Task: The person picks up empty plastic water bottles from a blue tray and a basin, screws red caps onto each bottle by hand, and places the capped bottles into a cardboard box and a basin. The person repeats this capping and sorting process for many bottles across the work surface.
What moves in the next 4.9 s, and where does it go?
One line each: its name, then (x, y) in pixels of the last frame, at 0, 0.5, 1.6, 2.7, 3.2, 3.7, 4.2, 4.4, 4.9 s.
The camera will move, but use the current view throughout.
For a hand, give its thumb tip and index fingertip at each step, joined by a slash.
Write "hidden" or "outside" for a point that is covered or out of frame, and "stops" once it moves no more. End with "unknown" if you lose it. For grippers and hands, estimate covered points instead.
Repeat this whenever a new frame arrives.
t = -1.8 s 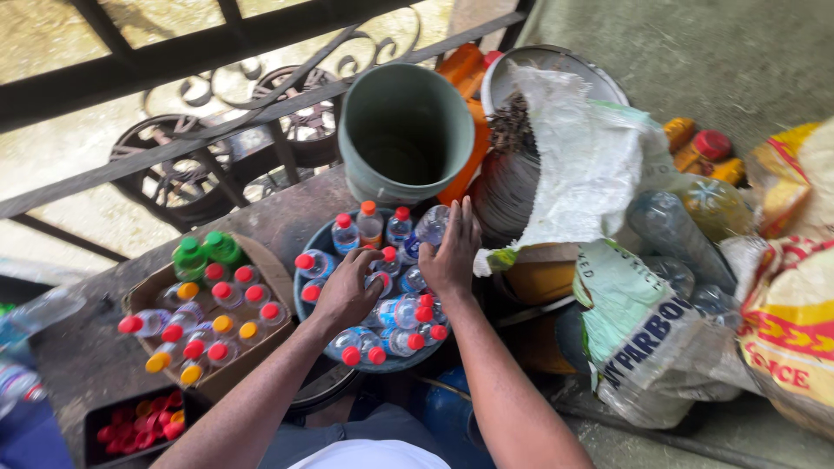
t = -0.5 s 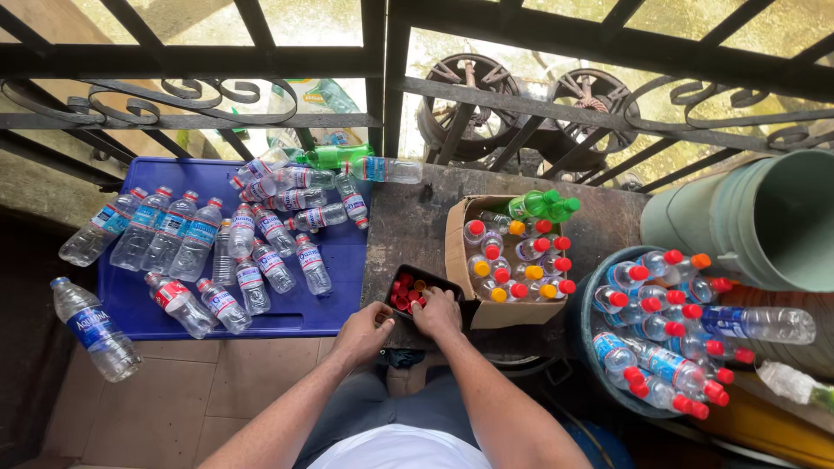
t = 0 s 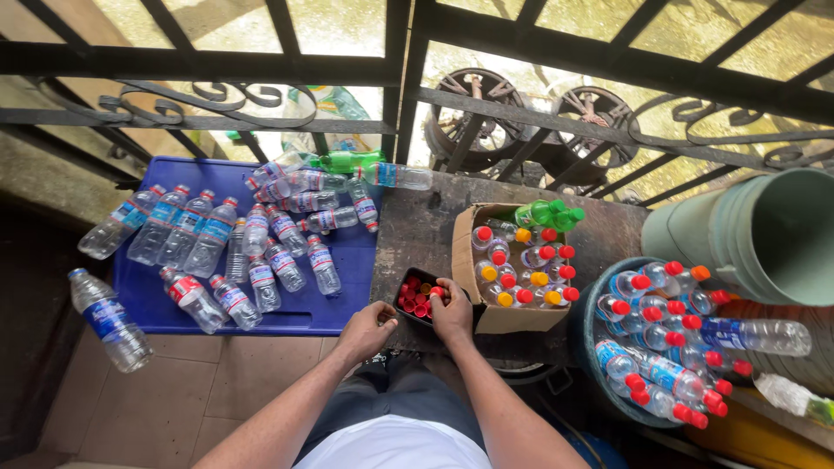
small clear bottle with white and red label: (323, 266) (323, 266) (317, 260) (333, 300) (385, 290) (470, 259) (457, 274) (443, 281) (432, 297)
red bottle cap: (437, 292) (371, 303) (357, 250) (324, 250) (382, 225) (503, 227) (491, 251) (482, 274) (472, 303)
left hand: (393, 321)/(390, 312) (368, 297)/(366, 300) (329, 266)/(292, 260) (336, 280)/(321, 290) (392, 277)/(380, 277) (472, 276)/(461, 263) (450, 304)/(448, 262) (436, 312)/(435, 270) (419, 318)/(437, 285)
right hand: (432, 293)/(438, 281) (367, 316)/(365, 293) (348, 256)/(358, 250) (314, 255)/(327, 256) (374, 229)/(382, 230) (496, 233)/(503, 222) (487, 261)/(489, 241) (479, 286)/(479, 266) (465, 316)/(474, 291)

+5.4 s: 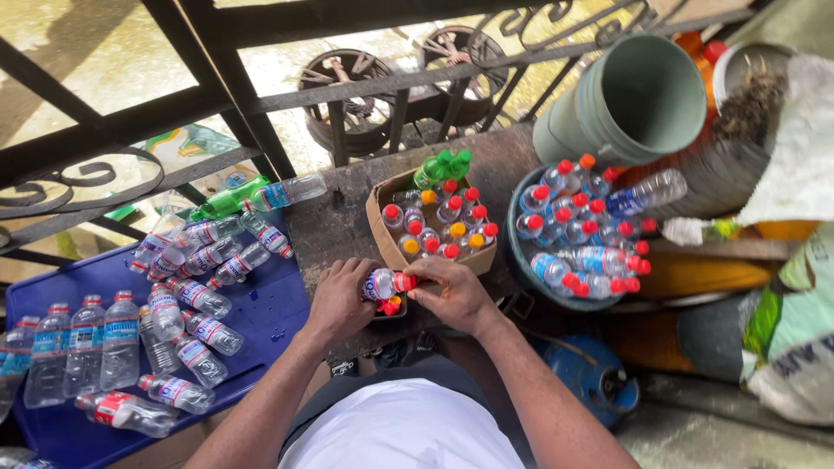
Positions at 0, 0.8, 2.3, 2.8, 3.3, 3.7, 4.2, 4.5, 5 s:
small clear bottle with white and red label: (382, 284) (404, 287) (399, 294) (424, 268) (482, 196) (451, 202) (449, 206) (425, 227) (425, 227)
red bottle cap: (408, 281) (430, 280) (425, 288) (448, 266) (506, 203) (463, 202) (452, 203) (423, 233) (423, 233)
small red-capped clear bottle: (392, 216) (392, 216) (392, 216) (392, 216) (398, 209) (397, 191) (397, 192) (381, 195) (381, 195)
left hand: (370, 304)/(378, 268) (398, 303)/(400, 268) (386, 312)/(394, 275) (412, 282)/(422, 246) (426, 224)/(416, 218) (427, 192)/(424, 187) (432, 199)/(428, 183) (370, 255)/(366, 249) (346, 300)/(342, 301)
right hand: (411, 296)/(405, 273) (435, 278)/(437, 281) (428, 293)/(439, 290) (445, 261)/(457, 271) (503, 198)/(515, 207) (461, 199)/(476, 199) (452, 199)/(469, 194) (442, 226)/(442, 222) (378, 306)/(378, 298)

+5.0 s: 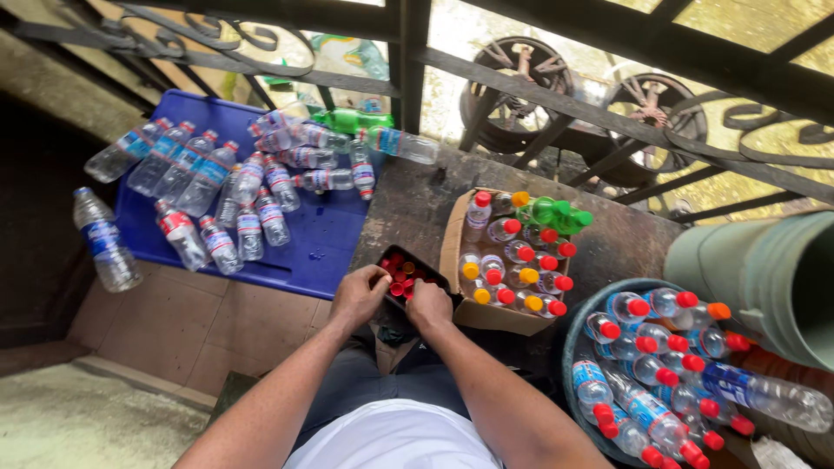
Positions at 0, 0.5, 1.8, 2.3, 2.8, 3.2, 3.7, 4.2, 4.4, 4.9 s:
small clear bottle with white and red label: (326, 180) (326, 180) (326, 180) (326, 180) (345, 178) (352, 177) (348, 181) (368, 219) (383, 242) (434, 301)
red bottle cap: hidden hidden hidden (409, 257) (397, 217) (386, 182) (386, 186) (400, 202) (417, 231) (464, 314)
left hand: (388, 275)/(385, 272) (384, 296)/(383, 292) (363, 310)/(362, 305) (352, 257)/(348, 255) (342, 171)/(346, 188) (346, 167)/(344, 187) (341, 163)/(346, 180) (367, 240)/(363, 210) (379, 265)/(378, 224) (431, 318)/(444, 282)
right hand: (412, 297)/(417, 290) (411, 287)/(409, 278) (413, 285)/(409, 275) (416, 249)/(410, 247) (389, 188)/(397, 184) (380, 182)/(389, 177) (383, 185)/(391, 181) (397, 213)/(405, 193) (411, 244)/(416, 222) (466, 329)/(468, 307)

